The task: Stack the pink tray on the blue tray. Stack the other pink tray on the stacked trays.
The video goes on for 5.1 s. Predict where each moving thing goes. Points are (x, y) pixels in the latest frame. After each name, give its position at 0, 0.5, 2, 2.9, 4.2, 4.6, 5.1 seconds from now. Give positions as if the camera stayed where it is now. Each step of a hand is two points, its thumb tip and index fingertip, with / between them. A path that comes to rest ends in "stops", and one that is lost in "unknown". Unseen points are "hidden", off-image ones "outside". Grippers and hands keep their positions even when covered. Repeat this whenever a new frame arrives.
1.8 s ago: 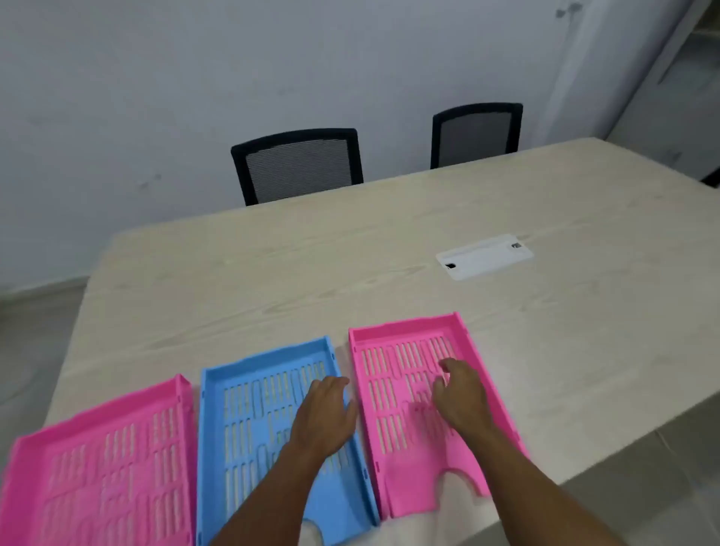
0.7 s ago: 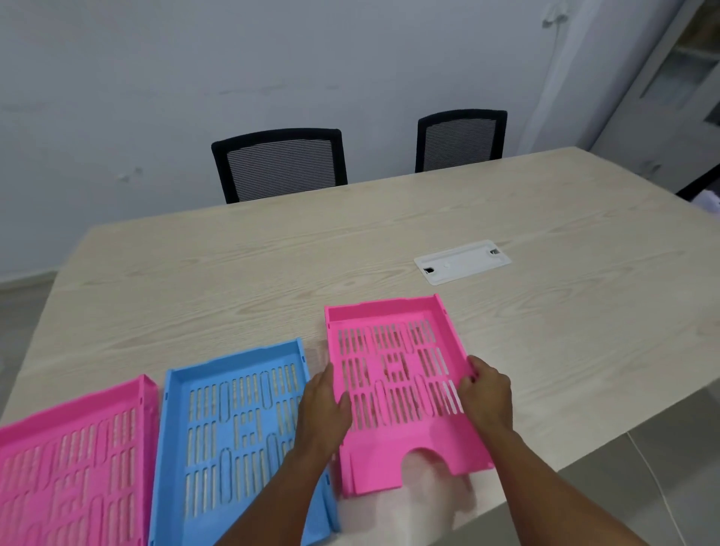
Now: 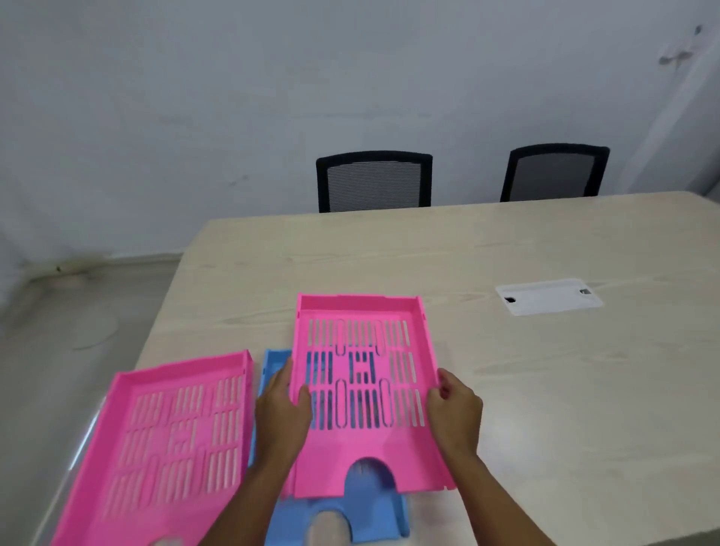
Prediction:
pink plastic tray: (362, 384) (325, 417) (326, 415) (325, 384) stops
blue plastic tray: (332, 444) (332, 444) (332, 444) (326, 403) (334, 403) stops
left hand: (304, 392)/(290, 365) (263, 431)/(244, 398) (274, 433)/(252, 396) (275, 397)/(248, 357) (257, 398)/(243, 366) (197, 419)/(190, 392) (108, 458)/(105, 431)
right hand: (440, 397)/(429, 393) (401, 421)/(382, 409) (399, 417)/(380, 427) (395, 380)/(380, 401) (371, 370)/(378, 345) (299, 380)/(297, 362) (215, 399)/(214, 377)

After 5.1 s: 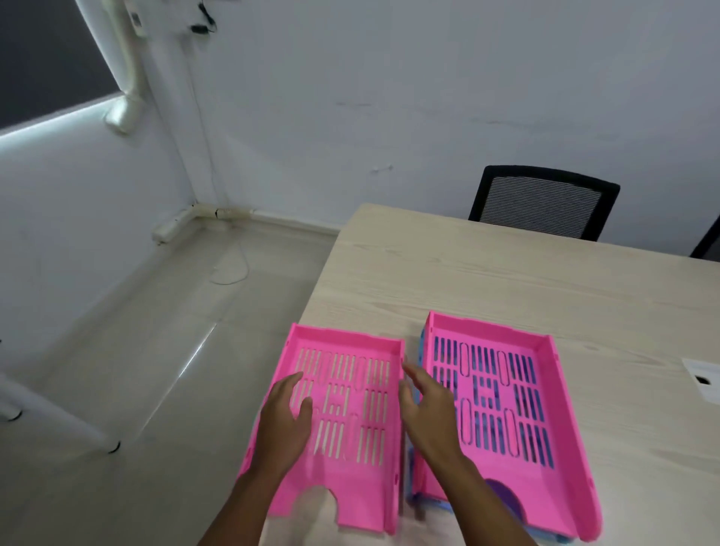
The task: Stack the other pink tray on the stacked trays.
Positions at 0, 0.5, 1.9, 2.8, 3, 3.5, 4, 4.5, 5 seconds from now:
pink plastic tray: (334, 415) (333, 416) (441, 368) (506, 386) (505, 388) (504, 393) (500, 392) (499, 393) (494, 394)
left hand: (305, 402)/(303, 376) (264, 427)/(255, 396) (390, 382)/(375, 348) (482, 394)/(449, 363) (478, 395)/(447, 365) (476, 402)/(443, 370) (462, 403)/(444, 372) (465, 391)/(443, 370) (457, 362)/(455, 371)
right hand: (403, 384)/(402, 362) (365, 427)/(393, 392) (518, 394)/(532, 355) (591, 410)/(601, 383) (586, 413)/(598, 386) (587, 419)/(599, 390) (579, 420)/(597, 387) (584, 421)/(594, 396) (574, 393)/(557, 396)

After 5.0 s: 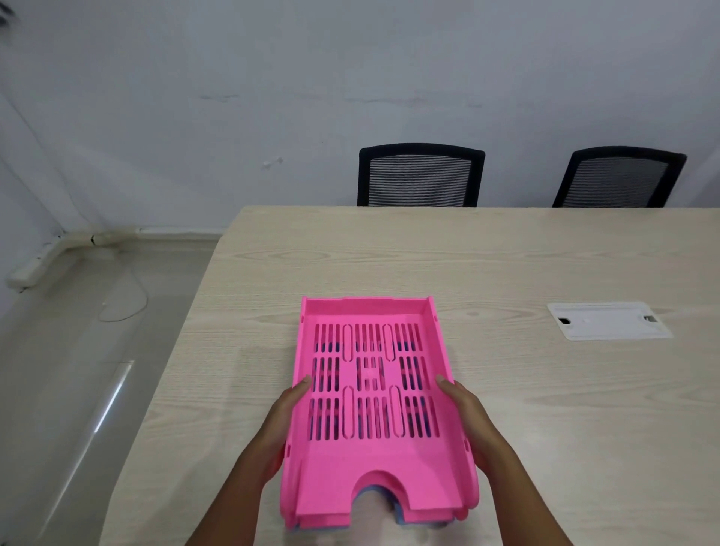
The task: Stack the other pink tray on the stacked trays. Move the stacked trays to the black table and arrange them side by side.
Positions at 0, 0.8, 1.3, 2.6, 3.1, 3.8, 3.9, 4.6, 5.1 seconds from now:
pink plastic tray: (372, 405) (366, 419) (274, 474) outside outside hidden hidden outside outside
blue plastic tray: (372, 418) (367, 433) (289, 473) outside outside hidden hidden hidden hidden
pink plastic tray: (371, 393) (363, 407) (276, 450) outside outside outside outside outside hidden
left hand: (313, 378)/(323, 382) (308, 407)/(317, 406) (183, 504)/(212, 488) outside unknown
right hand: (435, 376)/(428, 379) (426, 376)/(409, 382) (337, 394)/(316, 416) outside outside unknown

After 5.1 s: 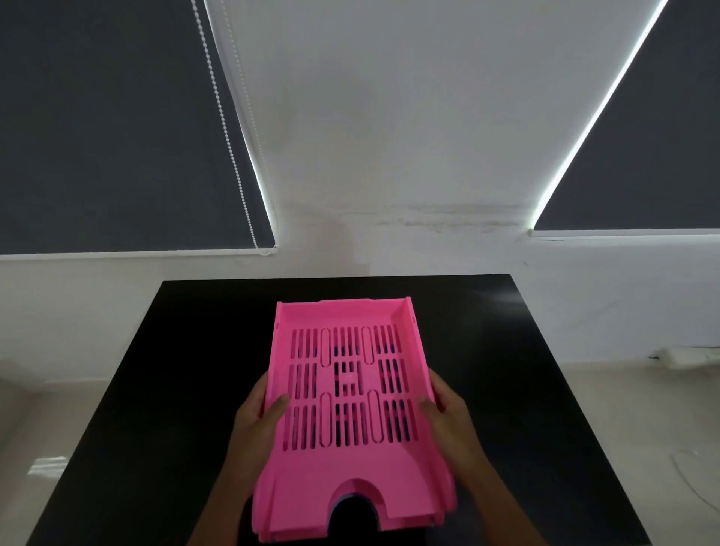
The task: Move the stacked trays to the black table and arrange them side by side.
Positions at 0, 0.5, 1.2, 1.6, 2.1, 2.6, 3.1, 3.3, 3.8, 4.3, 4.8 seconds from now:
pink plastic tray: (351, 412) (351, 412) (351, 412) (351, 412) (351, 412) (351, 412) (351, 412) (347, 415) (257, 387) (196, 416) (212, 423)
pink plastic tray: (350, 399) (450, 378) (503, 393) (496, 395) (495, 399) (487, 401) stops
left hand: (288, 397)/(286, 367) (400, 374)/(390, 344) (464, 393)/(458, 372) (453, 396)/(451, 376) (457, 385)/(452, 365) (413, 364)/(406, 341) (284, 412)/(255, 375) (292, 410)/(289, 386) (171, 379)/(187, 371) (103, 411)/(119, 408) (119, 415)/(134, 409)
right hand: (410, 388)/(403, 367) (527, 373)/(520, 349) (575, 385)/(564, 363) (563, 385)/(554, 367) (563, 391)/(550, 378) (499, 367)/(494, 350) (409, 406)/(415, 376) (415, 408)/(411, 379) (310, 371)/(297, 355) (231, 407)/(227, 383) (242, 413)/(240, 389)

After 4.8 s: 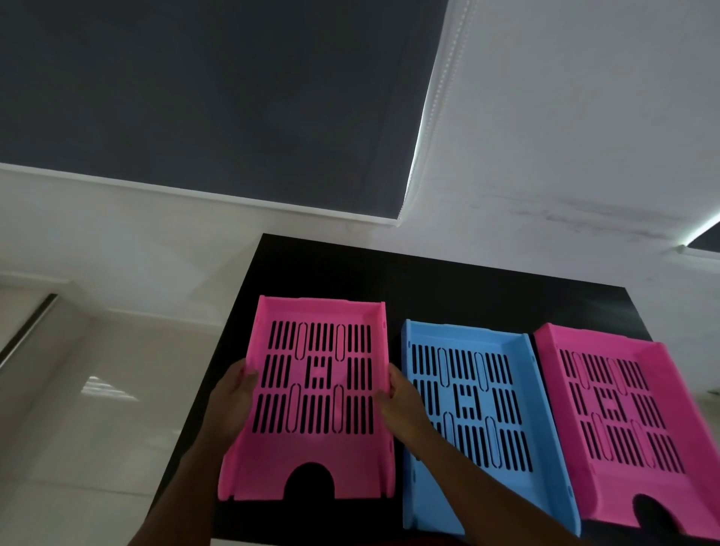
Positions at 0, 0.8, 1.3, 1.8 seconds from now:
left hand: (253, 372)/(262, 367) (428, 424)/(393, 369) (424, 423)/(407, 387) (429, 424)/(410, 393)
right hand: (378, 393)/(371, 367) (542, 419)/(560, 407) (549, 435)/(554, 437) (546, 437)/(547, 432)

